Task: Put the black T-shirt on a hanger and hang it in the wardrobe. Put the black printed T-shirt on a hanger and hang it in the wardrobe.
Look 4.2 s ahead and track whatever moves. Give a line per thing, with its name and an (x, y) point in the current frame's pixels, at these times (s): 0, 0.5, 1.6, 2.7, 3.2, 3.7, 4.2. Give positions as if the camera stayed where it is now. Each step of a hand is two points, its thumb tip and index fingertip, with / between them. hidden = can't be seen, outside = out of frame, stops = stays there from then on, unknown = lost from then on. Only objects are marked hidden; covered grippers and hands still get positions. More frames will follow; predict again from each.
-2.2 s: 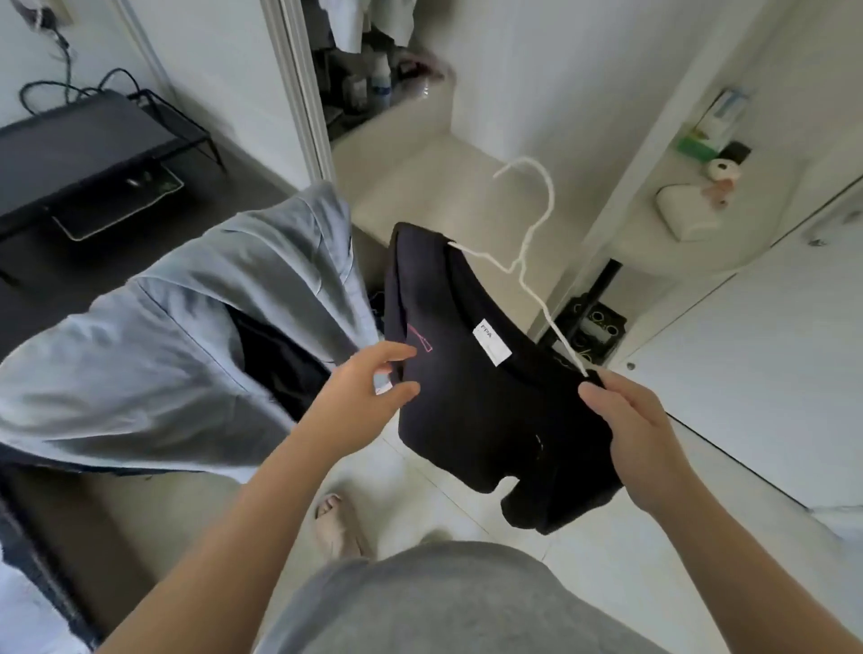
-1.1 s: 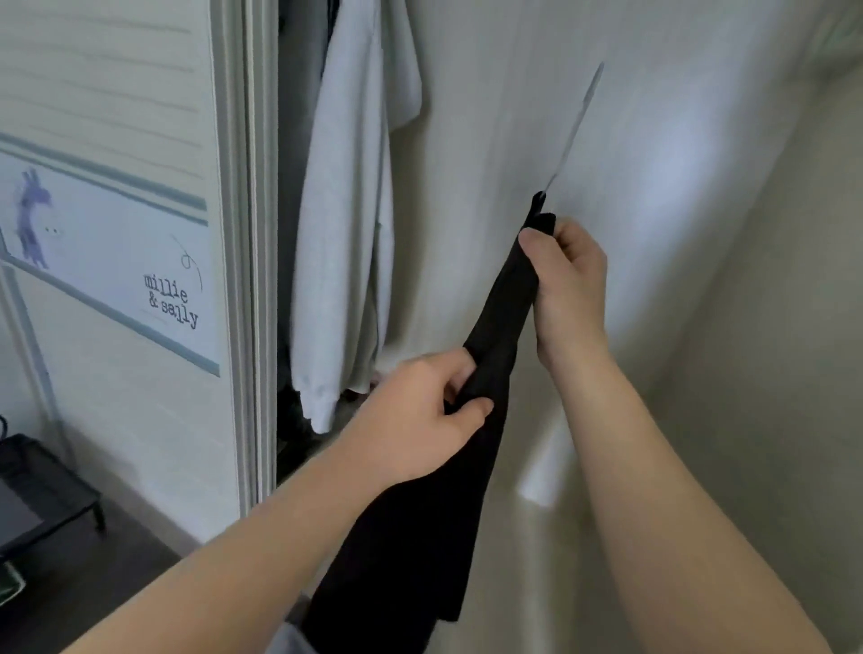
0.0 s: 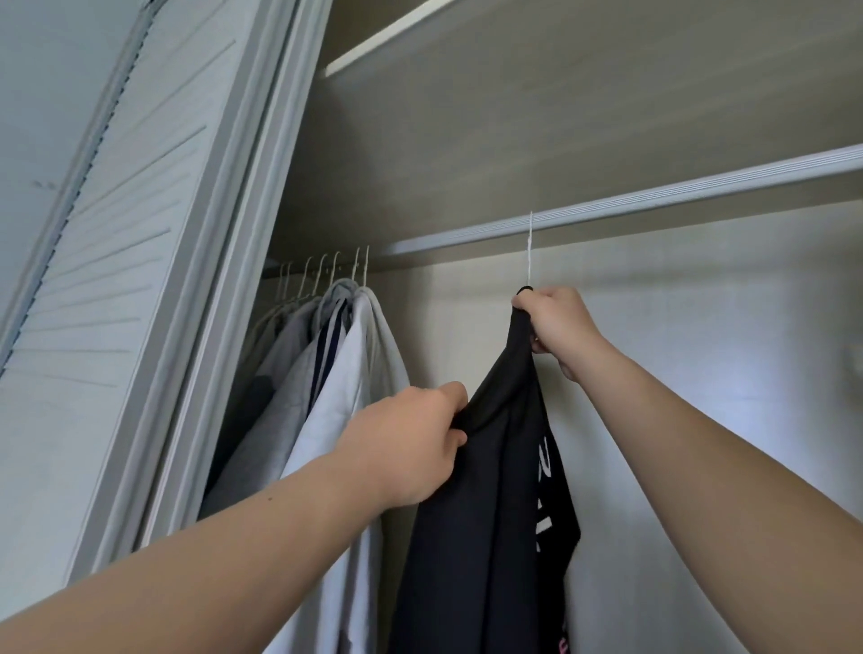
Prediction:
black T-shirt with lettering: (488, 506) (493, 514) (341, 508) hidden hidden hidden hidden
white wire hanger: (530, 274) (524, 265) (366, 290) hidden hidden hidden hidden
left hand: (462, 426)/(449, 426) (486, 479)/(457, 464) (302, 467)/(295, 474) unknown
right hand: (517, 307)/(528, 309) (475, 320)/(497, 322) (356, 339)/(362, 356) unknown

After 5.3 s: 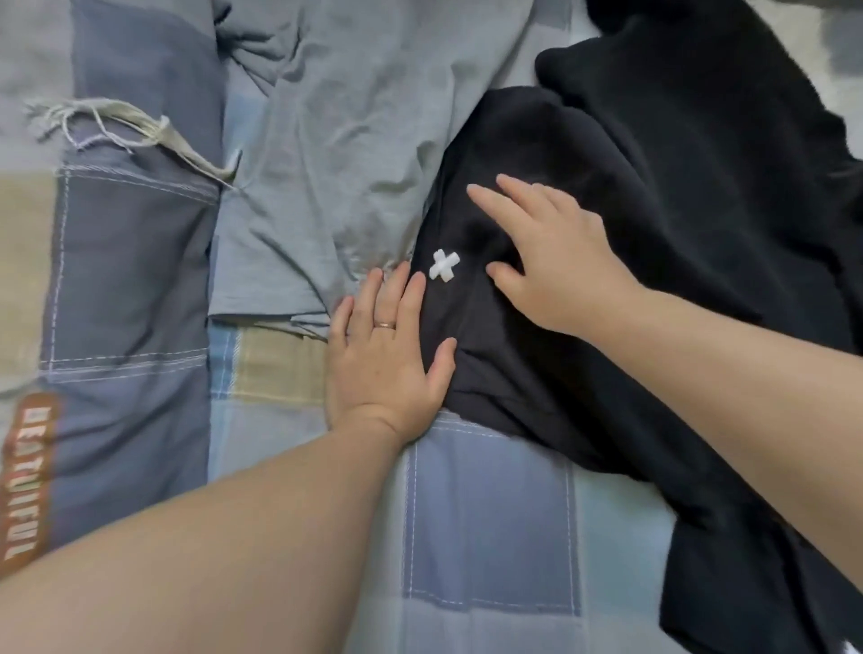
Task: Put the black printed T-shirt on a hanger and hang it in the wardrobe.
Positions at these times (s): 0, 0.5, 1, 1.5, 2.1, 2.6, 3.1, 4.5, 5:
black T-shirt with white face print: (674, 243) (658, 202) (713, 289) (715, 446) outside outside hidden hidden hidden
left hand: (441, 337)/(408, 278) (438, 338)/(404, 280) (427, 341)/(419, 284) outside outside unknown
right hand: (492, 263)/(477, 181) (468, 184)/(468, 166) (614, 341)/(616, 364) outside outside unknown

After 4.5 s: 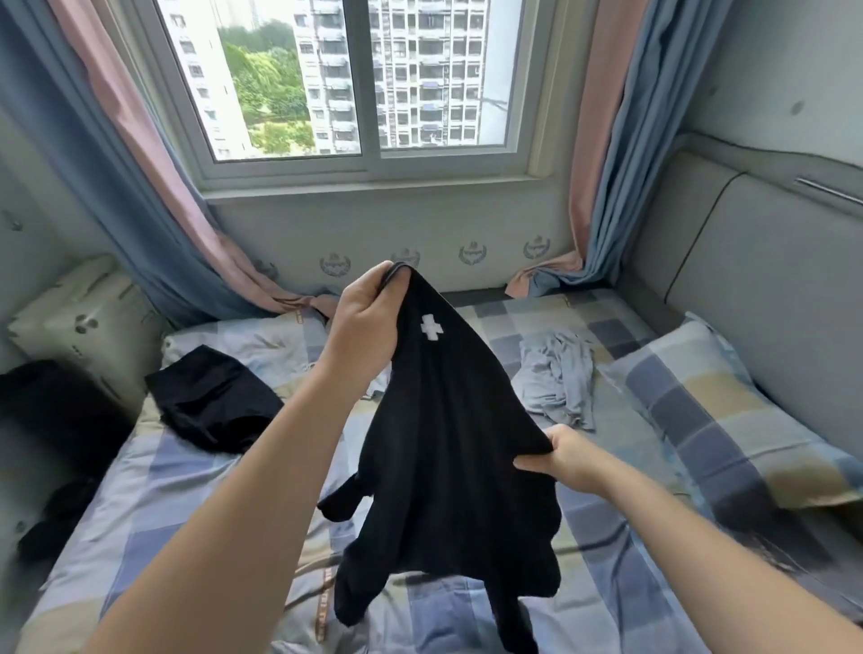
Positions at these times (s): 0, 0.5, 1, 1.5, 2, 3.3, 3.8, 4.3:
black T-shirt with white face print: (452, 465) (478, 529) (456, 498) (441, 501) (501, 496) (438, 491) (455, 514) (539, 551)
left hand: (405, 270)/(404, 299) (478, 432)/(485, 429) (416, 360)/(420, 374) (445, 405)/(436, 405) (491, 479)/(500, 462) (431, 366)/(446, 380) (464, 408)/(467, 402) (491, 483)/(504, 485)
right hand: (512, 462)/(506, 462) (482, 414)/(477, 403) (554, 467)/(565, 491) (503, 387)/(502, 422) (530, 339)/(519, 358) (483, 476)/(482, 492) (531, 444)/(526, 457) (514, 399)/(509, 399)

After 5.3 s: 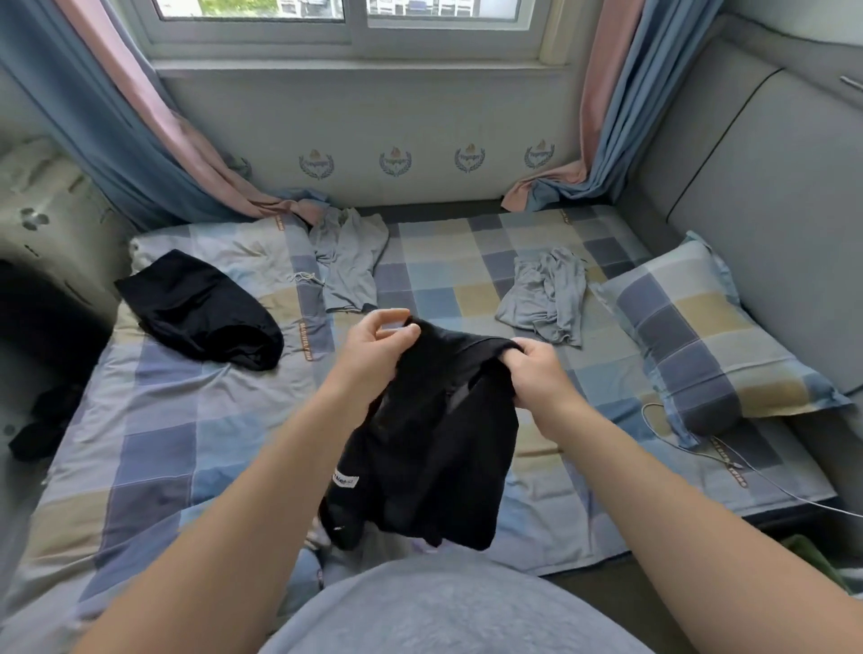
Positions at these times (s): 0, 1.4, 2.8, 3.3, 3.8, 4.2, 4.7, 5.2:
black T-shirt with white face print: (431, 438) (422, 446) outside outside hidden hidden hidden hidden
left hand: (416, 329)/(416, 317) (478, 368)/(467, 360) (565, 528)/(597, 558) outside unknown
right hand: (499, 351)/(490, 368) (468, 366)/(461, 364) outside unknown

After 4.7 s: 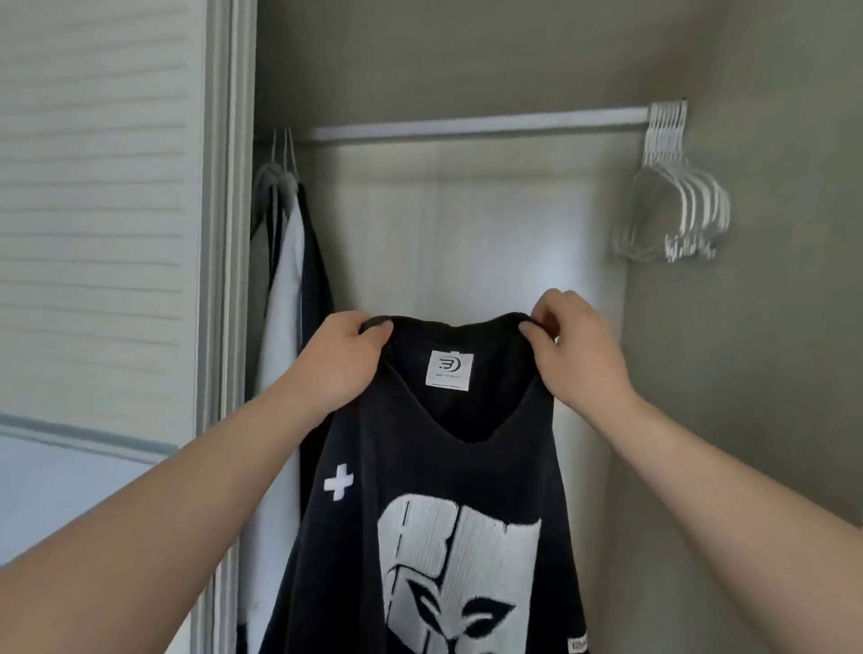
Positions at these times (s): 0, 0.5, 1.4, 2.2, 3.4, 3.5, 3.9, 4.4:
black T-shirt with white face print: (438, 519) (499, 345) (406, 341) (58, 365) hidden hidden hidden hidden
white wire hanger: hidden hidden (591, 131) (367, 22) hidden hidden hidden hidden
left hand: (385, 318)/(372, 349) (466, 163)/(468, 184) (412, 173)/(405, 197) outside unknown
right hand: (528, 322)/(537, 333) (610, 176)/(600, 162) (632, 144)/(636, 138) (421, 119)/(405, 111) unknown

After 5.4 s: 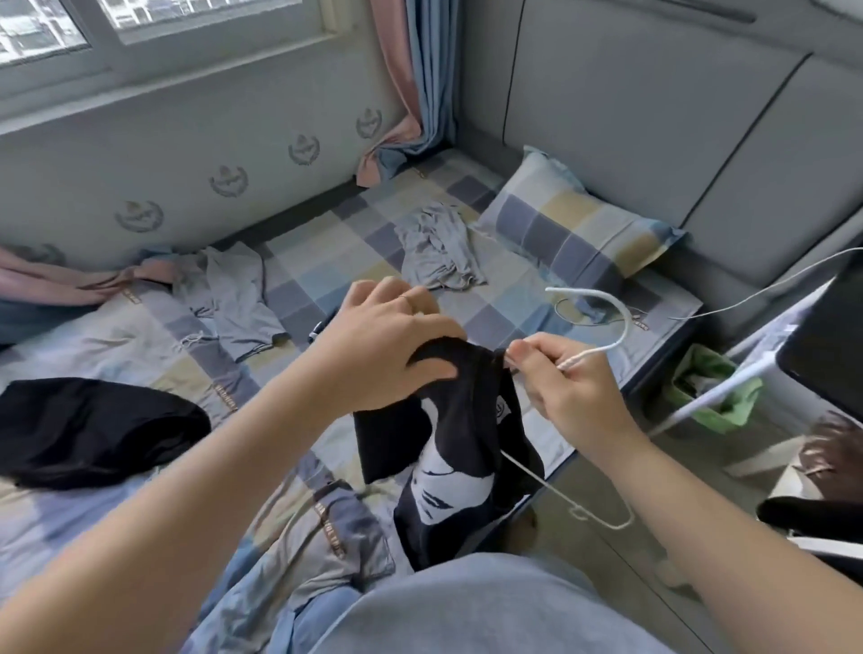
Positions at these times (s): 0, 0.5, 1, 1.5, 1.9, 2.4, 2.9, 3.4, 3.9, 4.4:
black T-shirt with white face print: (452, 452) (425, 435) (427, 460) (455, 447) (441, 443) (413, 437) (397, 422) (425, 443) (454, 450) (457, 443)
white wire hanger: (533, 398) (532, 360) (491, 347) (480, 333) (461, 335) (407, 336) (363, 317) (464, 360) (500, 354) (524, 344)
left hand: (459, 355)/(462, 337) (421, 338)/(429, 343) (444, 345)/(455, 349) (440, 354)/(456, 357) (426, 353)/(439, 357) (371, 346)/(386, 349) (328, 335)/(342, 332) (410, 379)/(423, 379) (369, 364)/(363, 370) (342, 400)/(334, 390)
right hand: (513, 340)/(503, 371) (564, 353)/(556, 382) (537, 362)/(528, 354) (476, 407)/(484, 404) (487, 420)/(482, 406) (522, 417)/(518, 414) (529, 383)/(525, 379) (472, 361)/(471, 373) (479, 354)/(469, 359) (518, 336)/(512, 348)

